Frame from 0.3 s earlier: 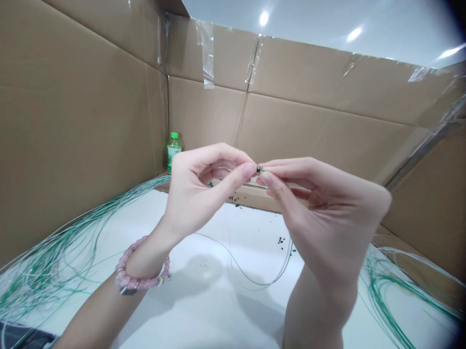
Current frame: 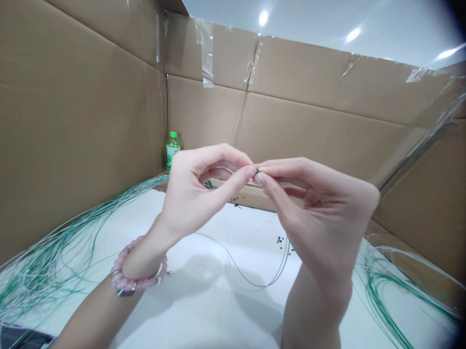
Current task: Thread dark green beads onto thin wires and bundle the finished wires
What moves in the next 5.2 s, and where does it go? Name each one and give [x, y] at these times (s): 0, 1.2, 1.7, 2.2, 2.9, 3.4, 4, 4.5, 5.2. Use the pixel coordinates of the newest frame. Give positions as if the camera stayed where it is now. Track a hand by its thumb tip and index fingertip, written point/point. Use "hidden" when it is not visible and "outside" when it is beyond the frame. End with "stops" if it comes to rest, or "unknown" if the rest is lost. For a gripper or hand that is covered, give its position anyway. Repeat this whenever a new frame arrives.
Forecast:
thin green and white wire pair with beads: [274, 281] [329, 276] [345, 266] [316, 273] [268, 285] [268, 282] [269, 281] [272, 283] [273, 283]
right hand: [263, 179]/[254, 177] [318, 181]/[334, 196] [317, 186]/[332, 200] [302, 171]/[308, 183] [263, 186]/[265, 198] [263, 187]/[264, 195] [264, 186]/[260, 190] [264, 190]/[262, 193] [264, 192]/[258, 198]

